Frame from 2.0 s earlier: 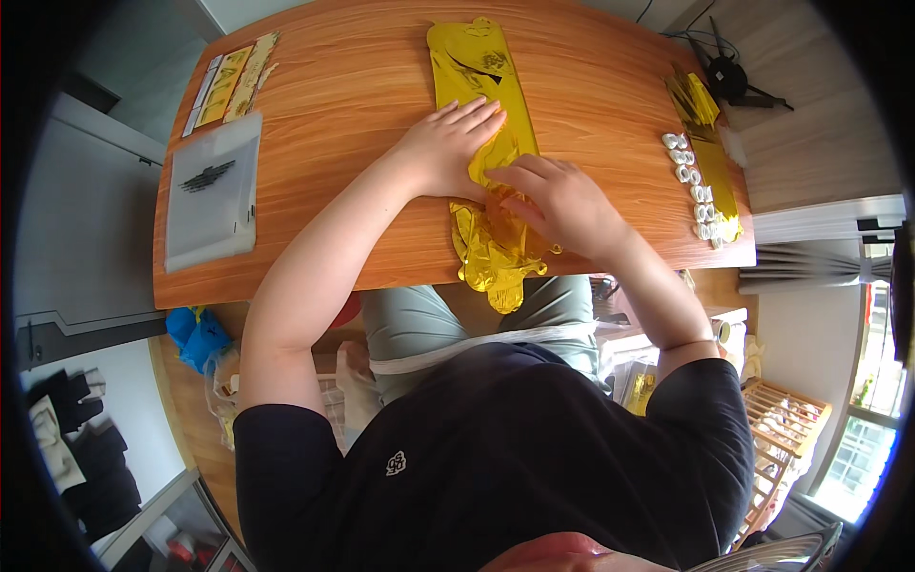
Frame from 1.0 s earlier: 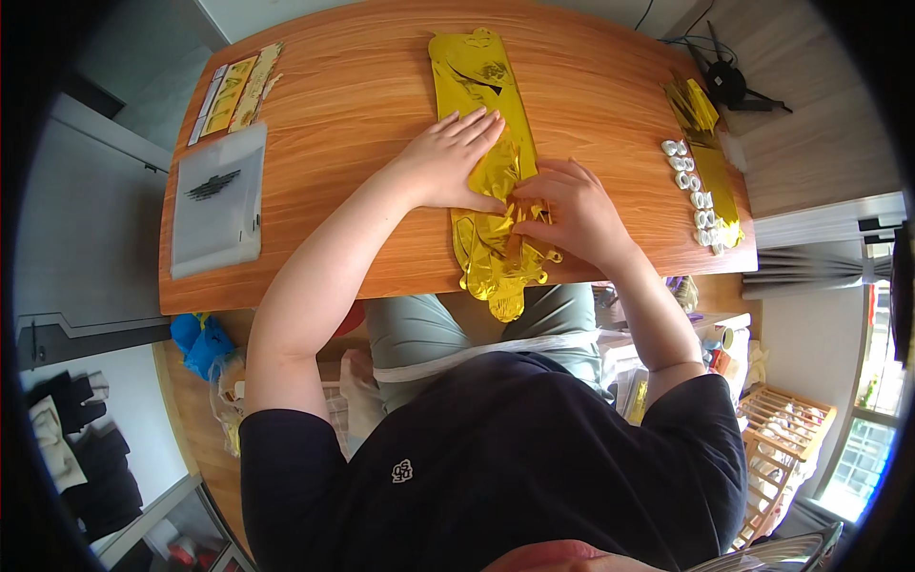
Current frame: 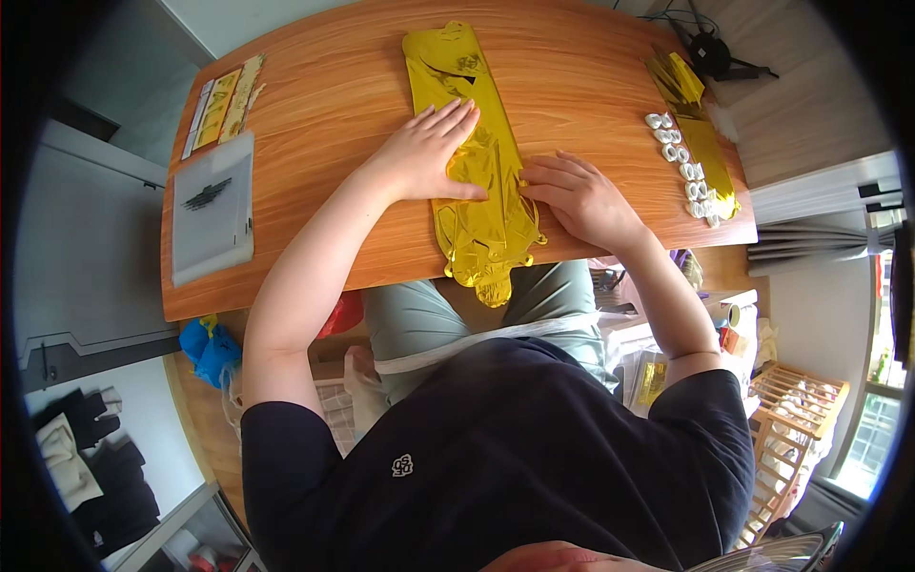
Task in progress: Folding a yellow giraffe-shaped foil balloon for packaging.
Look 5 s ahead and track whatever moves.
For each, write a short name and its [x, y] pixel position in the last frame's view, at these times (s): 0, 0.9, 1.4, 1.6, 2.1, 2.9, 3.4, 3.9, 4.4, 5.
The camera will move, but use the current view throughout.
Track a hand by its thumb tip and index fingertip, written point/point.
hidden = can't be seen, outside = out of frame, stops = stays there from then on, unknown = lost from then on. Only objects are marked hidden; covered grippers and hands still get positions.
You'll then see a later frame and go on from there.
yellow giraffe foil balloon: [479, 154] [500, 199] [495, 200] [498, 198] [495, 199] [490, 194] [491, 159] [489, 159] [498, 212] [498, 208]
left hand: [479, 202]/[474, 110] [503, 251]/[494, 154] [467, 289]/[499, 245] [472, 270]/[501, 245] [469, 271]/[499, 247] [458, 268]/[494, 240] [464, 206]/[433, 158] [463, 229]/[417, 168] [464, 266]/[483, 238] [462, 275]/[499, 251]
right hand: [549, 198]/[532, 188] [550, 272]/[523, 258] [550, 276]/[524, 260] [550, 278]/[523, 262] [554, 268]/[534, 249] [545, 252]/[526, 221] [521, 200]/[523, 182] [516, 199]/[523, 177] [541, 272]/[527, 250] [543, 270]/[531, 249]

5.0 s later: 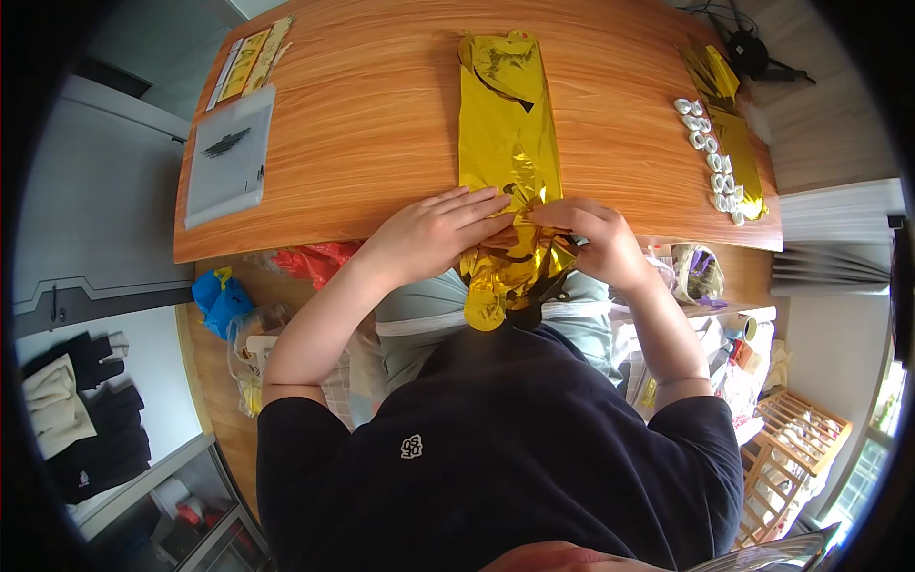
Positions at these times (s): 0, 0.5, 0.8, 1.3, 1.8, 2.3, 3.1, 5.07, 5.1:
yellow giraffe foil balloon: [510, 172] [510, 160] [508, 137] [506, 126] [502, 126] [504, 127] [504, 127] [497, 174] [497, 174]
left hand: [467, 237]/[507, 215] [463, 237]/[506, 209] [474, 198]/[475, 155] [480, 197]/[447, 121] [483, 244]/[490, 213] [505, 256]/[499, 211] [501, 245]/[505, 212] [448, 227]/[474, 180] [448, 226]/[474, 180]
right hand: [552, 242]/[540, 216] [551, 237]/[536, 202] [540, 192]/[533, 153] [532, 170]/[539, 142] [532, 175]/[548, 111] [555, 193]/[576, 129] [561, 223]/[565, 204] [556, 229]/[533, 195] [556, 228]/[533, 196]

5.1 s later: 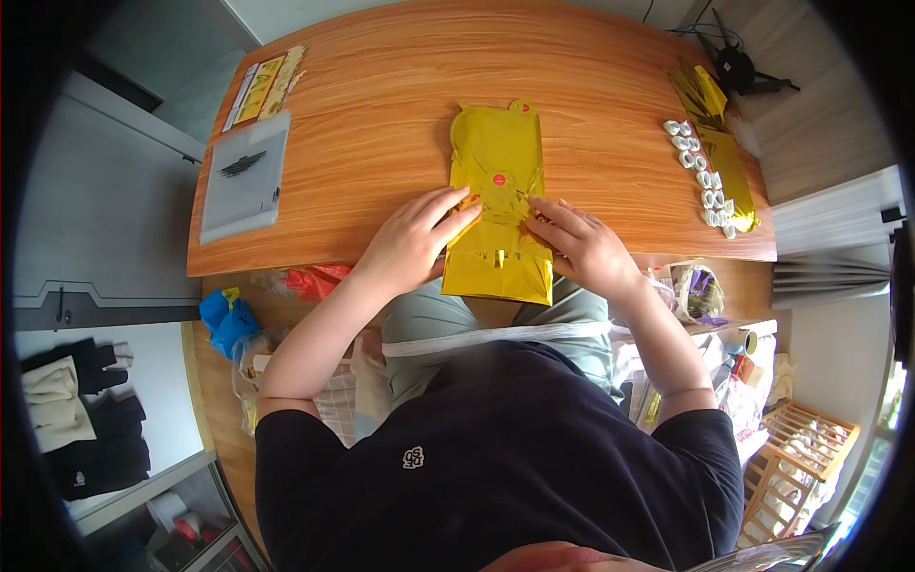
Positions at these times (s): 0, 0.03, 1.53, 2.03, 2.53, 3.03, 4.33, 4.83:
yellow giraffe foil balloon: [497, 200] [498, 201] [495, 215] [496, 217] [495, 216] [501, 180] [495, 220] [503, 182]
left hand: [452, 251]/[477, 206] [452, 249]/[477, 206] [441, 256]/[466, 225] [450, 259]/[473, 243] [448, 257]/[469, 239] [452, 231]/[450, 215] [454, 243]/[471, 230] [461, 228]/[451, 183]
right hand: [554, 251]/[532, 220] [554, 250]/[531, 220] [547, 260]/[534, 244] [551, 262]/[538, 244] [550, 262]/[537, 247] [550, 223]/[564, 180] [545, 258]/[523, 237] [536, 235]/[544, 194]

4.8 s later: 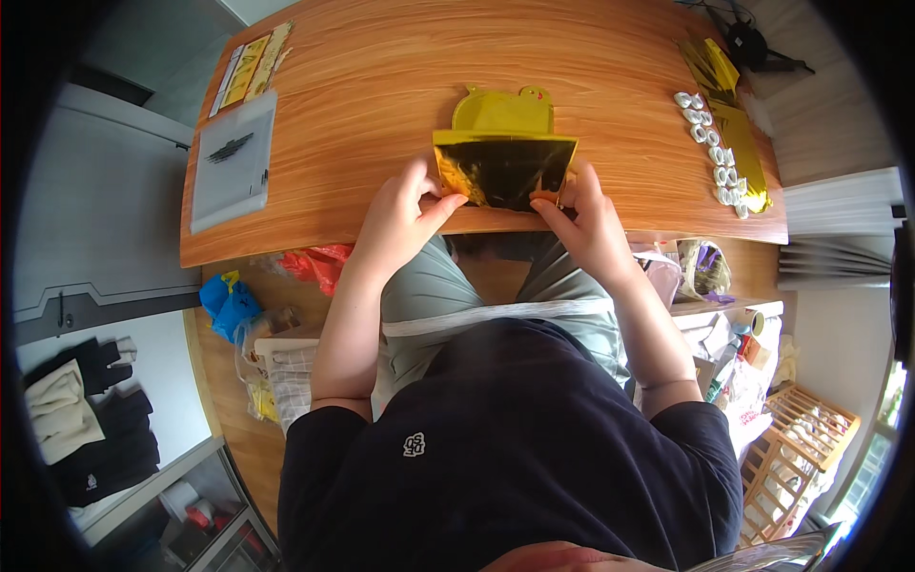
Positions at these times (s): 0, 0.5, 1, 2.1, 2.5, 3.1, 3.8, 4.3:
left hand: [459, 202]/[448, 155] [459, 176]/[432, 124] [486, 206]/[488, 168] [500, 222]/[498, 193] [509, 167]/[500, 115] [516, 189]/[520, 130] [512, 189]/[526, 130] [455, 171]/[437, 80]
right hand: [541, 209]/[549, 166] [539, 193]/[589, 125] [535, 189]/[576, 118] [505, 175]/[509, 124] [512, 169]/[512, 116] [569, 218]/[561, 199] [557, 234]/[550, 208] [726, 333]/[741, 338]

